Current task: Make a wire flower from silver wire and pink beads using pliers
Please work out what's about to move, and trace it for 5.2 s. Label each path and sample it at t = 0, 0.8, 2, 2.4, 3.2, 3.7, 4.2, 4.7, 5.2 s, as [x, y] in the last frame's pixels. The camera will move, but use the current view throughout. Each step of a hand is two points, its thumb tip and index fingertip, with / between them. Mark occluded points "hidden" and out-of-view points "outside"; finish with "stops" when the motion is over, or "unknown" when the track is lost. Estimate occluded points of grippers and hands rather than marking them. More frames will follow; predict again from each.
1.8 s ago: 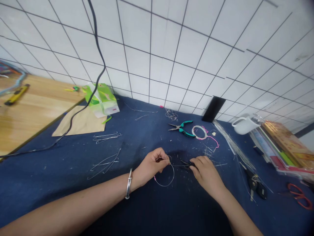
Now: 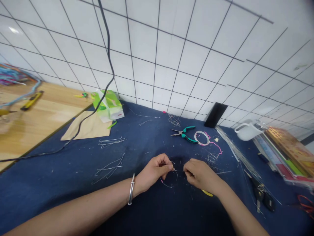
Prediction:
silver wire loop with pink bead: [169, 176] [167, 185] [170, 185] [170, 182] [169, 183] stops
left hand: [173, 166]/[170, 167] [177, 173]/[173, 172] [175, 170]/[177, 174] [175, 172]/[176, 174] [174, 177]/[174, 177] [173, 175]/[174, 175] [175, 175]/[174, 174] [176, 177]/[175, 176] [177, 177]/[176, 177]
right hand: [189, 171]/[187, 174] [188, 168]/[187, 168] [188, 161]/[187, 164] [186, 164]/[185, 165] [187, 163]/[186, 165] [186, 163]/[185, 165] [182, 169]/[179, 170] stops

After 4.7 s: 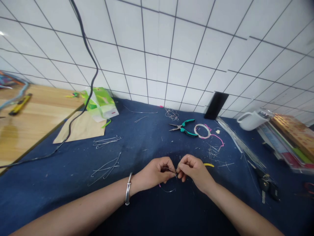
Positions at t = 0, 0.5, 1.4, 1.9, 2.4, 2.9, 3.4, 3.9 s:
silver wire flower: [172, 114] [172, 114] [172, 114] [172, 114] [172, 114] [172, 114] [176, 115] [206, 131]
right hand: [180, 165]/[181, 167] [180, 165]/[180, 167] [180, 166]/[181, 168] [179, 167]/[180, 168] [179, 166]/[179, 167] [179, 121]/[178, 121] [184, 107]/[183, 108] [221, 129]/[217, 128]

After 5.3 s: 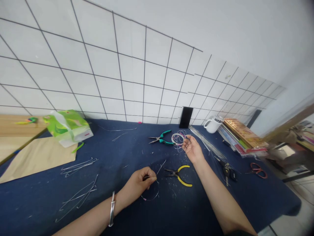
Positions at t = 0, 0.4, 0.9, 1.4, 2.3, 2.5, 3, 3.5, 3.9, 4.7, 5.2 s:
yellow-handled pliers: [178, 174] [178, 174] [178, 174] [178, 174] [181, 173] [176, 180] [174, 183] [174, 184] [175, 184] stops
silver wire flower: [180, 141] [180, 141] [161, 128] [142, 130] stops
right hand: [192, 137]/[189, 137] [191, 138]/[187, 137] [166, 124]/[163, 121] [176, 171]/[173, 163] [181, 175]/[179, 170] [175, 183]/[171, 174] [172, 184]/[171, 176] [172, 184]/[170, 176] [173, 185]/[171, 177] [171, 187]/[172, 181] [171, 187]/[172, 181]

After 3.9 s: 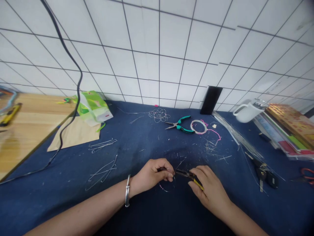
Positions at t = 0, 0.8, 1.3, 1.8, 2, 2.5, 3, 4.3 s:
silver wire loop with pink bead: [167, 182] [168, 183] [169, 186] [169, 186] [166, 186] [167, 185] [164, 198] [167, 179]
left hand: [172, 174]/[172, 175] [173, 174]/[175, 174] [173, 175]/[172, 175] [173, 175]/[172, 175] [172, 175]/[172, 174] [173, 176]/[171, 174] [173, 184]/[172, 177] [170, 168]/[169, 170]
right hand: [192, 183]/[191, 173] [190, 184]/[191, 177] [190, 185]/[191, 176] [190, 186]/[190, 177] [190, 186]/[190, 177] [189, 186]/[189, 178] [188, 191]/[188, 177] [189, 184]/[192, 174]

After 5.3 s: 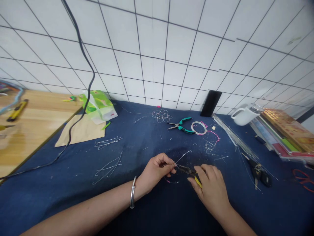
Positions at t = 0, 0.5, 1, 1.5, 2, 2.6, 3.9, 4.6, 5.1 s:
silver wire loop with pink bead: [172, 174] [171, 176] [170, 176] [171, 180] [170, 186] [170, 189] [169, 190] [169, 191] [171, 186]
yellow-handled pliers: [194, 175] [193, 176] [194, 177] [195, 177] [194, 178] [193, 181] [190, 183] [190, 183] [191, 180]
left hand: [175, 165]/[172, 165] [176, 169]/[173, 169] [175, 168]/[173, 167] [178, 172]/[176, 170] [177, 176]/[174, 170] [177, 180]/[174, 172] [175, 181]/[173, 171] [176, 182]/[173, 171] [176, 177]/[172, 168]
right hand: [192, 178]/[195, 168] [191, 180]/[193, 170] [192, 180]/[193, 171] [193, 180]/[193, 172] [193, 183]/[192, 172] [191, 186]/[190, 176] [188, 188]/[189, 179] [188, 187]/[190, 184] [189, 184]/[190, 178]

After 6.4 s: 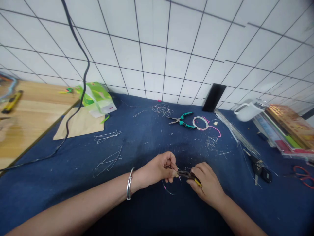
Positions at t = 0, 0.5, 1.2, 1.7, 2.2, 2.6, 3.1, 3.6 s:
silver wire loop with pink bead: [172, 183] [170, 189] [172, 171] [172, 173] [172, 173] [172, 172] [170, 179] [169, 171]
yellow-handled pliers: [193, 178] [192, 181] [194, 169] [197, 177] [200, 174] stops
left hand: [178, 174]/[175, 165] [178, 179]/[175, 168] [176, 162]/[176, 160] [176, 165]/[178, 164] [177, 164]/[178, 165] [177, 165]/[178, 164] [178, 171]/[176, 170] [173, 164]/[173, 165]
right hand: [189, 180]/[191, 175] [189, 184]/[191, 180] [193, 171]/[195, 162] [198, 168]/[194, 161] [183, 164]/[179, 157] [189, 157]/[182, 154] [187, 162]/[180, 156] [192, 154]/[188, 161]

